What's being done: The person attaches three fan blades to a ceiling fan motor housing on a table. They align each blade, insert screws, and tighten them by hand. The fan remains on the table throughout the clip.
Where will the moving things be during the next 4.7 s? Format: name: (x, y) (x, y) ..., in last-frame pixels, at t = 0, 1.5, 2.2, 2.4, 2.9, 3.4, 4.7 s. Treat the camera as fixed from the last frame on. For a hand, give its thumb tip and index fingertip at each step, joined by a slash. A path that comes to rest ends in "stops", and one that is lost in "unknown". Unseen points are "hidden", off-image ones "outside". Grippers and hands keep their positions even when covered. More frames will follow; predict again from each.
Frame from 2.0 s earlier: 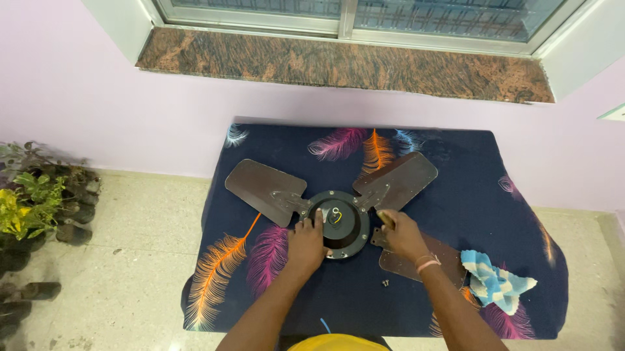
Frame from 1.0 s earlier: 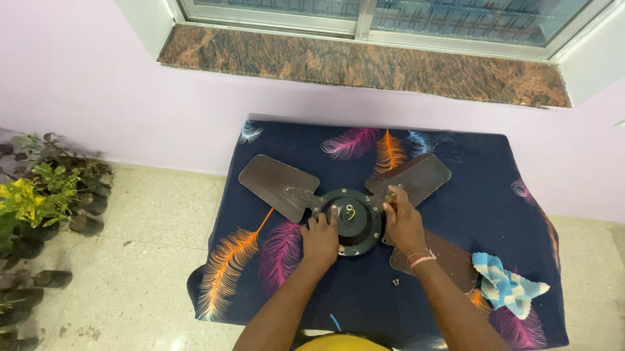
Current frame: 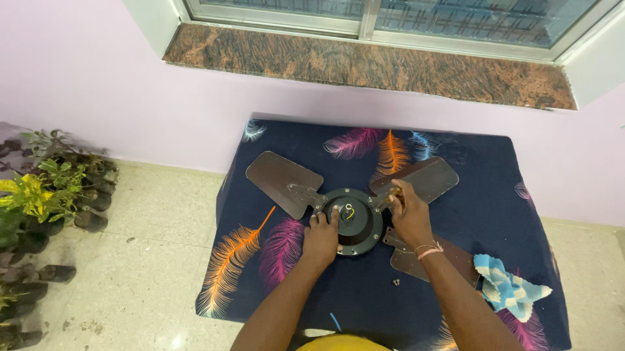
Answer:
yellow-handled screwdriver: (391, 196) (387, 195) (383, 186) (384, 185) (380, 183) (395, 185) (390, 194)
right hand: (391, 198)/(394, 180) (382, 196)/(390, 185) (379, 186)/(386, 175) (382, 186)/(386, 174) (377, 185)/(382, 175) (395, 183)/(401, 174) (387, 194)/(396, 184)

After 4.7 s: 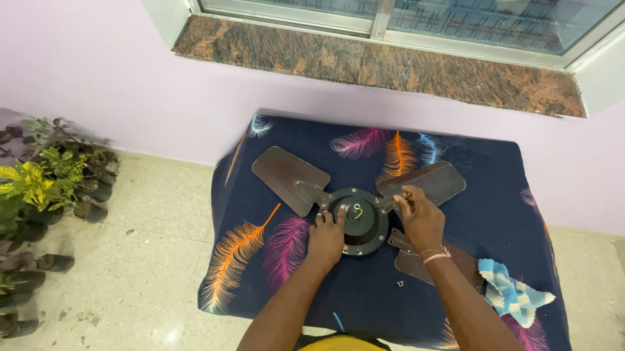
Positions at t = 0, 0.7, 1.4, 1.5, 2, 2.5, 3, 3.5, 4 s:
yellow-handled screwdriver: (398, 198) (396, 198) (415, 212) (416, 214) (406, 205) (398, 198) (396, 193) (391, 196) (390, 192)
left hand: (346, 246)/(340, 206) (346, 248)/(340, 207) (346, 248)/(343, 206) (346, 249)/(342, 207) (347, 247)/(342, 207) (347, 247)/(342, 207) (353, 252)/(341, 208) (363, 239)/(343, 205) (364, 237)/(342, 196)
right hand: (395, 198)/(405, 188) (394, 198)/(400, 184) (416, 201)/(421, 192) (415, 203)/(418, 194) (406, 203)/(412, 195) (399, 199)/(402, 189) (398, 194)/(399, 184) (393, 196)/(392, 186) (394, 194)/(389, 181)

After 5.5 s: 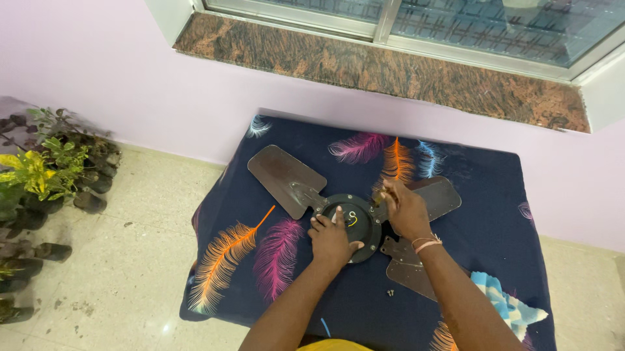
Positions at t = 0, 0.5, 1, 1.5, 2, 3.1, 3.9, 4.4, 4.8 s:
yellow-handled screwdriver: (381, 195) (380, 197) (381, 199) (428, 231) hidden hidden (408, 197) (405, 208) (407, 219)
single brown fan blade: (420, 272) (420, 272) (420, 272) (420, 272) (459, 275) (467, 288) (494, 302) stops
left hand: (362, 246)/(336, 207) (362, 245)/(336, 207) (363, 245)/(336, 207) (363, 247)/(337, 208) (361, 247)/(334, 209) (361, 248)/(333, 211) (358, 248)/(333, 209) (358, 258)/(334, 209) (335, 261)/(339, 204)
right hand: (382, 193)/(385, 181) (383, 191)/(387, 186) (378, 197)/(384, 190) (425, 235)/(426, 225) (384, 261)/(387, 235) (453, 250)/(468, 238) (399, 199)/(404, 184) (400, 211)/(404, 195) (404, 220)/(408, 204)

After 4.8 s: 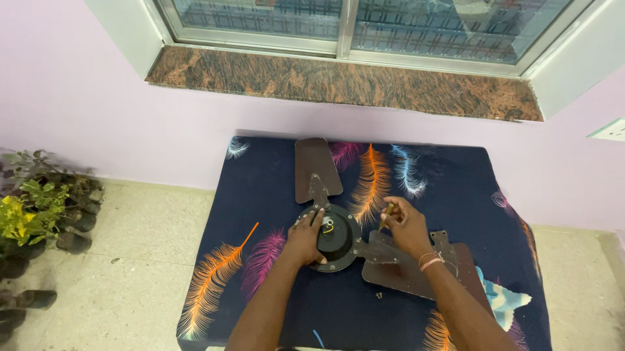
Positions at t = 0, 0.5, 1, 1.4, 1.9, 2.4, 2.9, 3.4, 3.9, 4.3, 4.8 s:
yellow-handled screwdriver: (386, 214) (391, 219) (394, 229) (407, 237) (384, 255) (379, 241) (389, 219) (367, 212) (362, 213) (359, 217) (356, 218)
left hand: (324, 265)/(321, 209) (342, 253)/(320, 209) (336, 258)/(321, 209) (330, 258)/(315, 207) (318, 257)/(322, 209) (307, 249)/(316, 216) (312, 249)/(308, 215) (327, 249)/(306, 213) stops
right hand: (383, 216)/(385, 200) (387, 221)/(389, 205) (391, 226)/(392, 209) (411, 241)/(401, 238) (389, 261)/(379, 257) (380, 248)/(371, 243) (383, 220)/(390, 200) (363, 214)/(368, 197) (360, 215)/(363, 197) (360, 214)/(361, 200) (358, 215)/(357, 204)

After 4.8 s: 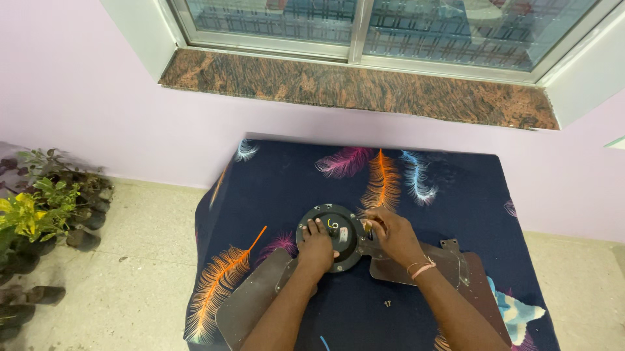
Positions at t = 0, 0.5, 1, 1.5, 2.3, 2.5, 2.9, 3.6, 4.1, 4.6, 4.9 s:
yellow-handled screwdriver: (367, 226) (366, 226) (366, 226) (365, 227) (388, 209) (375, 227) (371, 238) (370, 237) (367, 237) stops
right hand: (369, 223)/(369, 212) (367, 221)/(364, 211) (365, 225)/(366, 214) (365, 225)/(365, 214) (394, 209)/(397, 196) (377, 225)/(378, 210) (373, 235)/(373, 222) (370, 237)/(372, 226) (361, 240)/(371, 235) (365, 246)/(366, 233) (362, 245)/(360, 229)

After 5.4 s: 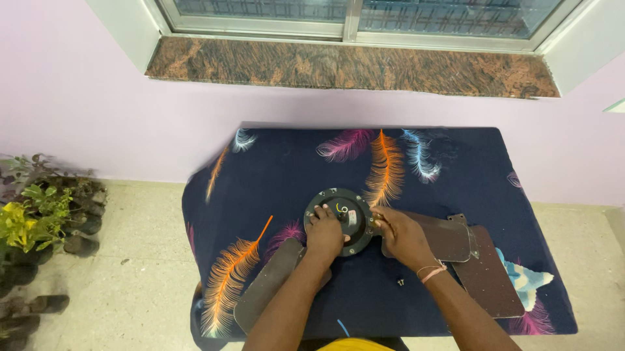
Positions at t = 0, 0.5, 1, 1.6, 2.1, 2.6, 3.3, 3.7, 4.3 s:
yellow-handled screwdriver: (376, 218) (378, 219) (380, 219) (379, 219) (381, 216) (385, 210) (381, 206) stops
right hand: (380, 222)/(374, 209) (380, 222)/(375, 209) (376, 222)/(383, 212) (381, 220)/(378, 206) (378, 217)/(382, 208) (387, 214)/(386, 201) (381, 208)/(380, 196) stops

